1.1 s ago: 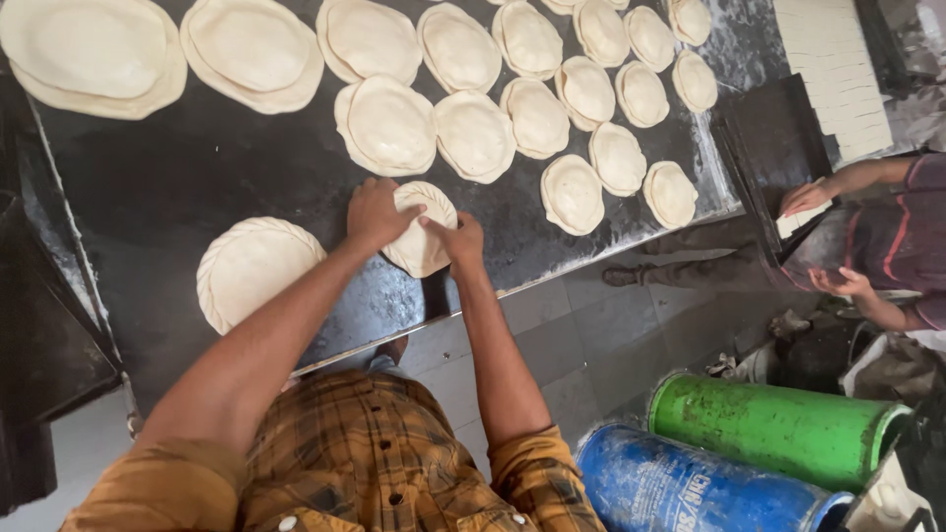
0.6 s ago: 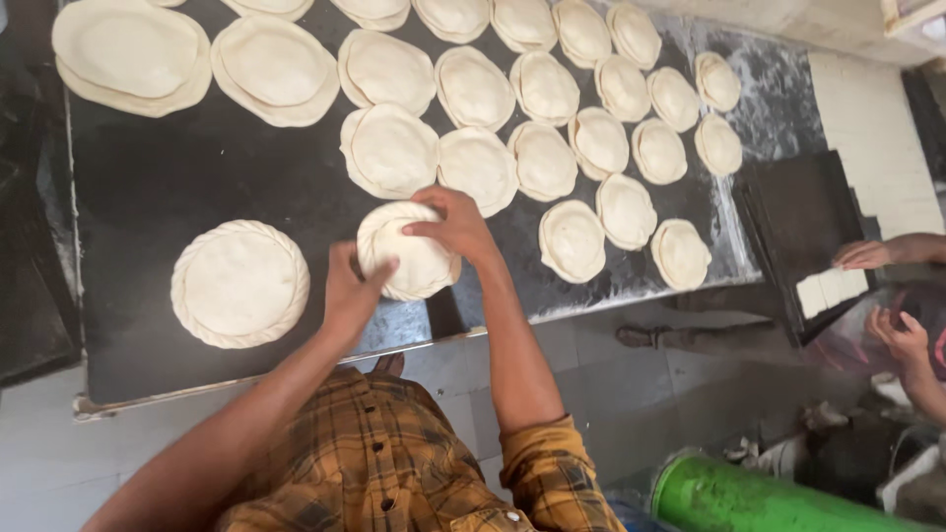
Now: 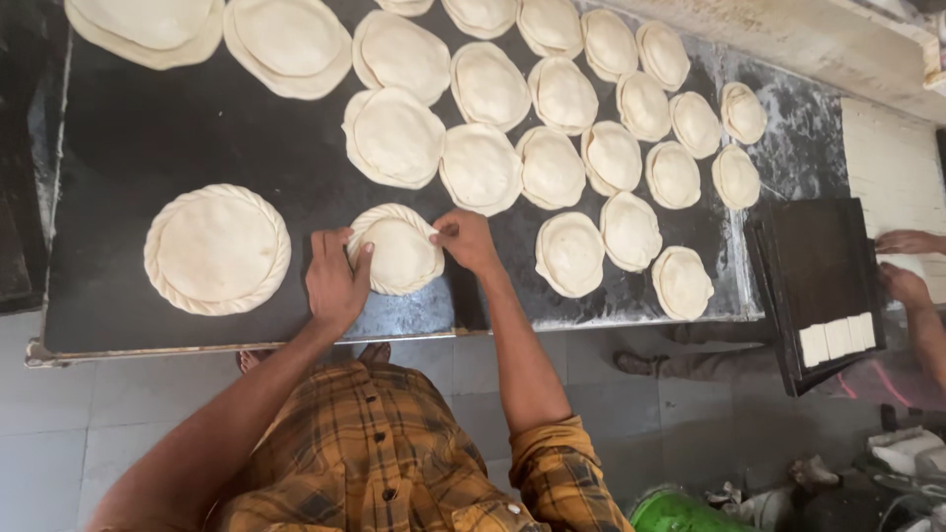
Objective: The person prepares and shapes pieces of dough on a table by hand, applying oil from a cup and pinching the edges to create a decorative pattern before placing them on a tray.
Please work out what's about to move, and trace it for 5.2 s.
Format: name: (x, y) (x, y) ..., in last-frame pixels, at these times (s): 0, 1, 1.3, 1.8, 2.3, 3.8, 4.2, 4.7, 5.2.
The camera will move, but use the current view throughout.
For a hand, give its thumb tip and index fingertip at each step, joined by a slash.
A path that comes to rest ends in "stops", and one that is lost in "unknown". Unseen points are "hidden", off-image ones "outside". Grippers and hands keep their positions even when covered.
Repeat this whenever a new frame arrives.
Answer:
small round dough pie with crimped edge: (395, 248) (395, 243) (396, 243) (396, 244) (391, 237) stops
left hand: (368, 247)/(350, 234) (362, 239)/(348, 228) (364, 239)/(351, 228) (362, 238)/(351, 228) (359, 236)/(349, 224) (358, 233)/(346, 219) (358, 233)/(347, 217) (362, 234)/(352, 220) (393, 284)/(392, 235)
right hand: (433, 242)/(437, 231) (447, 277)/(433, 259) (437, 250)/(442, 241) (448, 262)/(451, 248) (435, 276)/(428, 264) (436, 274)/(442, 272) (410, 283)/(407, 278) (419, 288)/(415, 283) (389, 287)/(417, 241)

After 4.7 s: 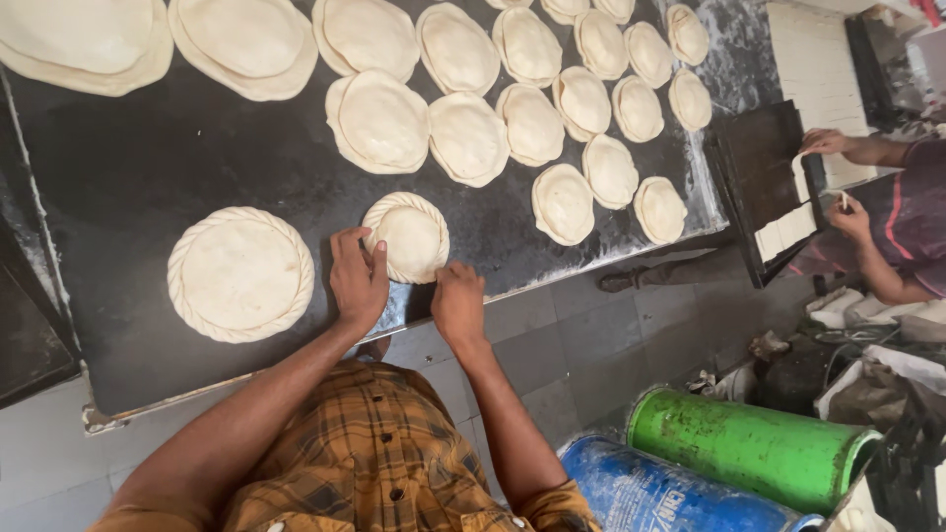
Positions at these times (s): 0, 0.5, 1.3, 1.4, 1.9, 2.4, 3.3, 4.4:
small round dough pie with crimped edge: (405, 238) (407, 235) (415, 239) (413, 243) (418, 234) (426, 237) (433, 228) (428, 259)
left hand: (383, 244)/(368, 231) (425, 288)/(414, 240) (382, 254)/(378, 225) (364, 257)/(361, 234) (342, 228)/(344, 220) (358, 225)/(361, 216) (352, 227)/(360, 220) (426, 234)/(406, 210)
right hand: (440, 283)/(435, 279) (417, 290)/(436, 240) (396, 314)/(416, 218) (384, 309)/(407, 212) (370, 305)/(394, 209) (364, 311)/(382, 219) (395, 249)/(429, 181) (432, 235)/(446, 219)

